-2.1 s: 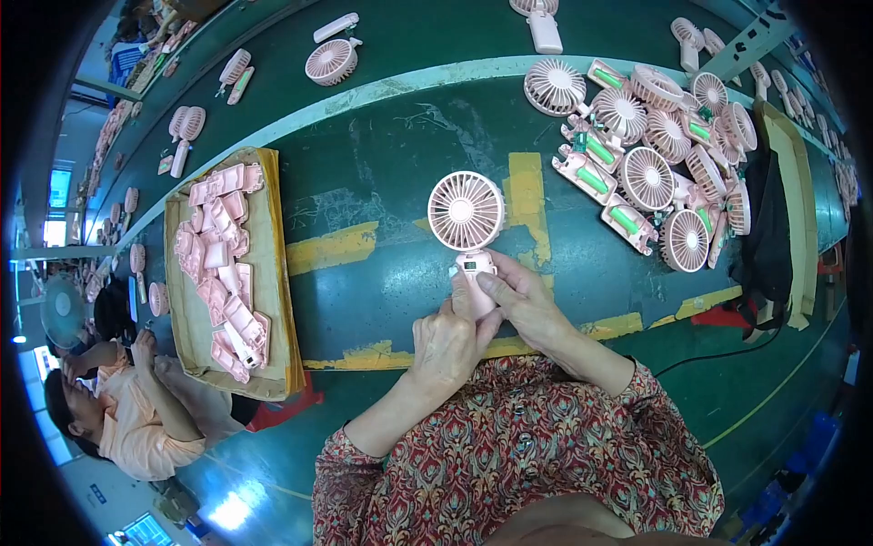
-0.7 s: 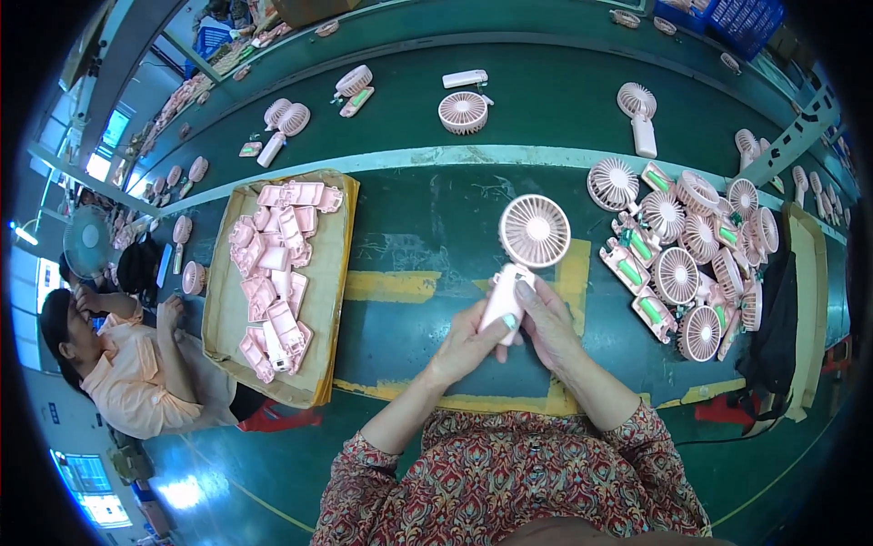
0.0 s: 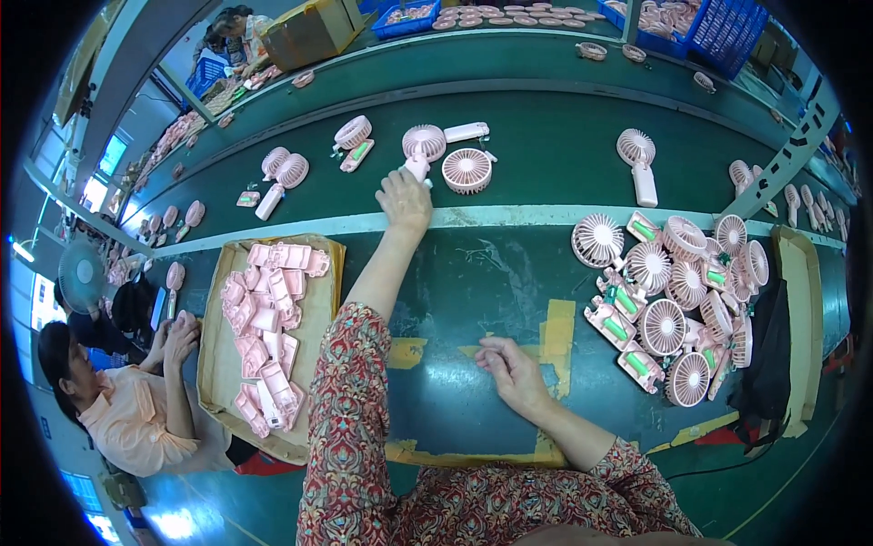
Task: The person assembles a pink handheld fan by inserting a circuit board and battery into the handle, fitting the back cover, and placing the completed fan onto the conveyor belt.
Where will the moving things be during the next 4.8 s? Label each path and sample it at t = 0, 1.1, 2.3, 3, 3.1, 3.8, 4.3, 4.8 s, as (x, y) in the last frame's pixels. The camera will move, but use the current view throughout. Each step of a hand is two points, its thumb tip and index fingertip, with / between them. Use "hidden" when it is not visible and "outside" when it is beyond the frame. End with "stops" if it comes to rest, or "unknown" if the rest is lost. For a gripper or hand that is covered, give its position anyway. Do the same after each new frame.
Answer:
pink handheld fan: (421, 153) (602, 175) stops
pink handheld fan with green battery: (467, 162) (473, 312) (445, 374) (487, 387) (488, 384) (499, 362) stops
left hand: (424, 186)/(404, 172) (471, 314)/(459, 267) (415, 376)/(422, 343) (474, 381)/(469, 349) (476, 374)/(473, 344) (496, 393)/(497, 383) (484, 388)/(483, 383) (488, 388)/(486, 383)
right hand: (491, 354)/(486, 343) (492, 378)/(511, 320) (492, 450)/(484, 429) (496, 429)/(483, 414) (497, 423)/(485, 410) (508, 376)/(498, 382) (527, 361)/(500, 374) (519, 371)/(500, 374)

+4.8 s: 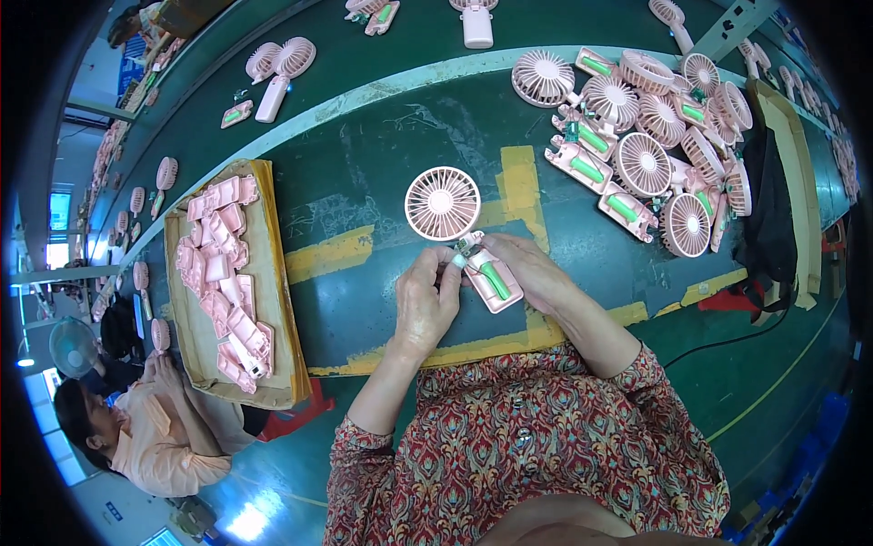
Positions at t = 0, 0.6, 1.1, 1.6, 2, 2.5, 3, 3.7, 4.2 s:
pink handheld fan with green battery: (458, 232) (457, 234) (458, 235) (462, 233) (461, 228) (479, 219) (483, 215) (478, 218) (473, 219)
pink handle back cover: hidden hidden hidden hidden hidden hidden hidden (399, 235) (428, 269)
left hand: (455, 264)/(452, 260) (457, 268)/(460, 249) (465, 277)/(475, 253) (468, 275)/(477, 251) (463, 265)/(468, 224) (387, 252)/(376, 224) (241, 231)/(233, 240) (403, 279)/(380, 239) (440, 288)/(410, 270)
right hand: (485, 237)/(467, 246) (485, 239)/(466, 247) (479, 267)/(462, 255) (491, 248)/(470, 252) (486, 250)/(473, 251) (493, 231)/(481, 239) (494, 231)/(481, 232) (488, 232)/(473, 237) (490, 235)/(471, 237)

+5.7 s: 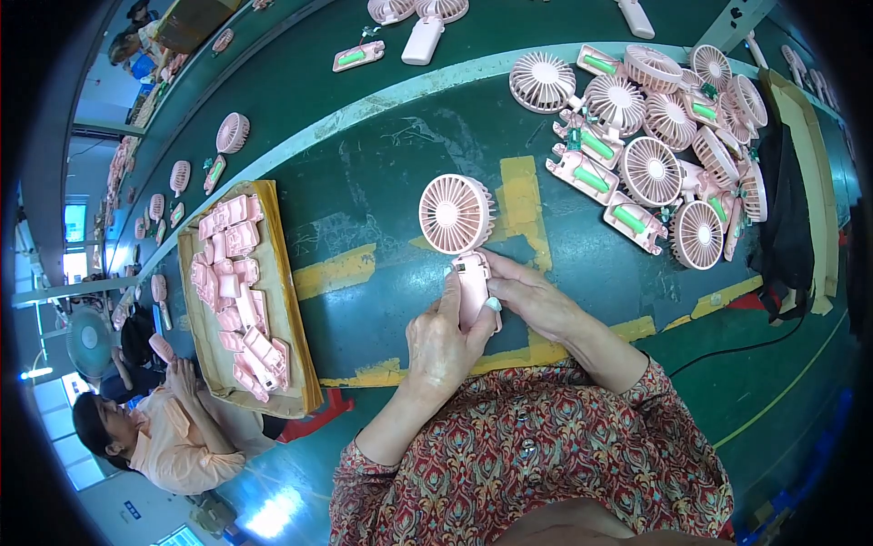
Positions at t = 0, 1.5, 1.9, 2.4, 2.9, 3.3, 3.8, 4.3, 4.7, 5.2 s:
pink handheld fan with green battery: (464, 244) (468, 245) (457, 230) (454, 215) (454, 212) (463, 207) (460, 204) (466, 216) stops
pink handle back cover: (471, 289) (479, 288) (462, 274) (458, 256) (462, 255) (468, 257) (468, 253) (400, 232) (390, 227) (390, 227)
left hand: (489, 309)/(450, 274) (490, 318)/(456, 276) (474, 299)/(443, 255) (472, 279)/(444, 240) (480, 283)/(445, 241) (469, 266)/(480, 265) (485, 277)/(445, 242) (425, 263)/(408, 230) (454, 253)/(454, 242) (448, 255)/(450, 241)
right hand: (486, 284)/(465, 253) (478, 287)/(481, 240) (463, 269)/(467, 226) (461, 254)/(471, 214) (455, 247)/(463, 215) (472, 234)/(459, 222) (469, 229)/(459, 219) (479, 231)/(464, 230) (480, 237)/(460, 231) (477, 242)/(460, 234)

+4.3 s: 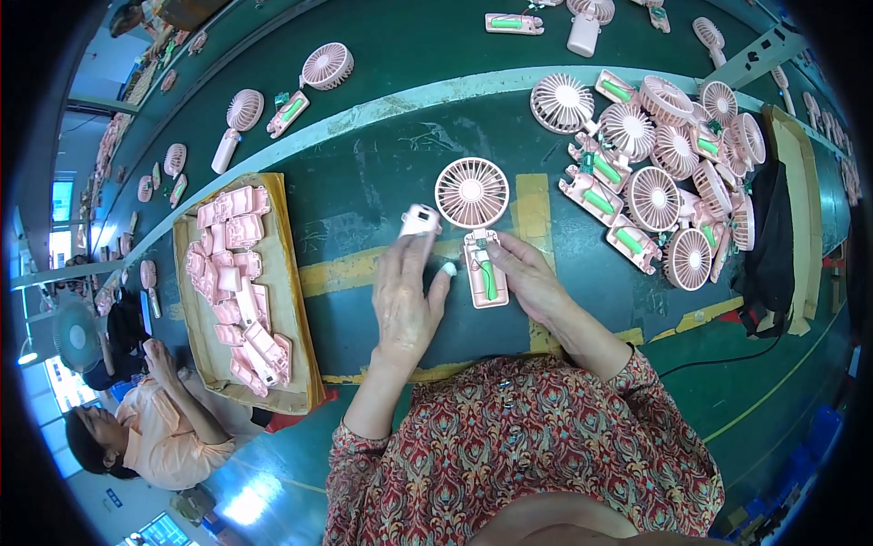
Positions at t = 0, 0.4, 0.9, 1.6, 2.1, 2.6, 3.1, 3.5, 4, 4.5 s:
pink handle back cover: (415, 238) (404, 232) (404, 232) (404, 232) (404, 232) (414, 251) (475, 271) stops
left hand: (439, 269)/(425, 237) (466, 261)/(467, 251) (460, 263)/(463, 250) (472, 269)/(485, 251) (467, 264)/(472, 236) (424, 264)/(397, 252) (476, 287)/(452, 252) (475, 291)/(453, 255) (479, 292)/(454, 258) (482, 295)/(455, 258)
right hand: (491, 242)/(474, 238) (491, 248)/(471, 240) (488, 252)/(470, 242) (498, 256)/(489, 239) (496, 253)/(476, 246) (492, 252)/(474, 244) (491, 260)/(478, 239) (491, 265)/(475, 238) (490, 276)/(465, 248) (488, 278)/(473, 237)

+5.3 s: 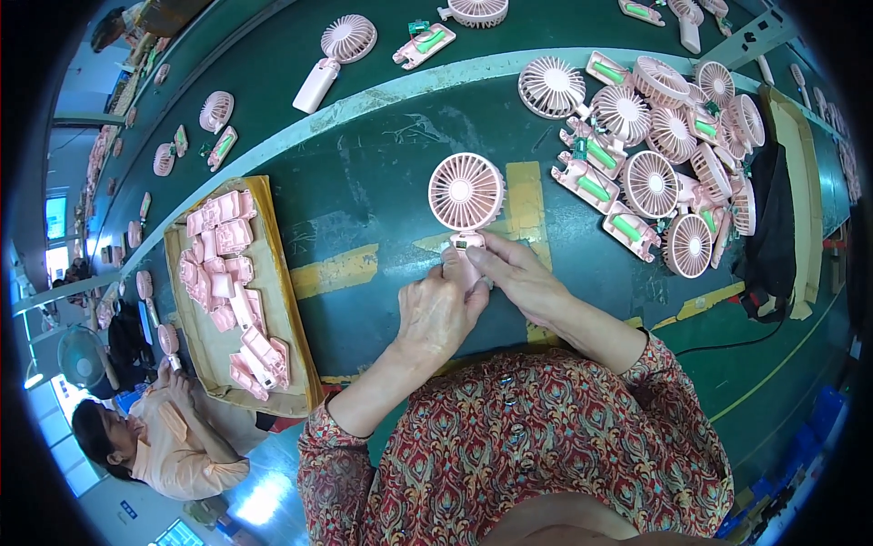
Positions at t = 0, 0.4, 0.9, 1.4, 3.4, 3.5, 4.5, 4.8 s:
pink handheld fan with green battery: (467, 225) (470, 223) (468, 226) (465, 226) (469, 221) (477, 216) (489, 218) (450, 178)
pink handle back cover: (467, 265) (468, 260) (467, 260) (463, 264) (474, 265) (477, 264) (481, 266) (445, 231)
left hand: (479, 285)/(446, 248) (484, 289)/(449, 246) (477, 275)/(448, 239) (468, 278)/(438, 238) (484, 292)/(451, 246) (482, 279)/(461, 257) (494, 279)/(485, 271) (460, 246)/(469, 239)
right hand: (472, 253)/(454, 242) (467, 237)/(451, 241) (468, 229)/(454, 231) (477, 246)/(458, 225) (471, 254)/(460, 239) (486, 246)/(469, 232) (488, 249)/(477, 228) (476, 202)/(454, 200)

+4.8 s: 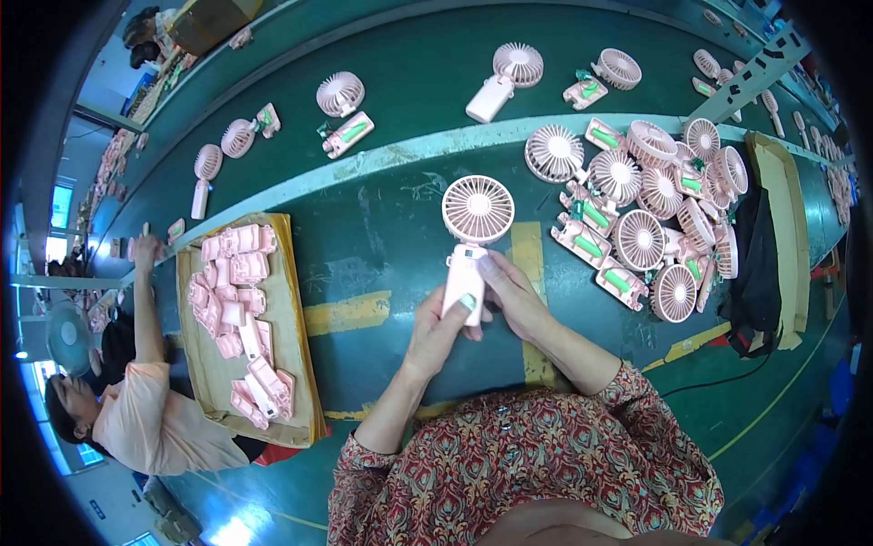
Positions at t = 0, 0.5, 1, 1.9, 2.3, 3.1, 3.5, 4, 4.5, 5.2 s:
pink handheld fan with green battery: (473, 239) (428, 71) (475, 71) stops
pink handle back cover: (465, 283) (423, 92) (461, 94) stops
pink fan with open handle: (344, 108) (344, 108) (374, 85) (472, 292) (466, 291) (473, 301) (480, 302) (487, 296) (482, 295) (492, 283)
left hand: (469, 298)/(477, 292) (431, 121)/(406, 99) (380, 139)/(379, 123) (484, 258)/(453, 209) (470, 248)/(430, 210) (445, 276)/(465, 240) (449, 264)/(462, 248) (448, 262)/(441, 237) (441, 269)/(435, 244) (480, 311)/(477, 301)
right hand: (485, 259)/(464, 257) (454, 274)/(447, 267) (453, 273)/(445, 265) (509, 314)/(512, 291) (500, 316)/(512, 299) (515, 329)/(511, 301) (518, 306)/(505, 310) (498, 322)/(486, 318) (498, 315)/(483, 314) (502, 292)/(488, 299)

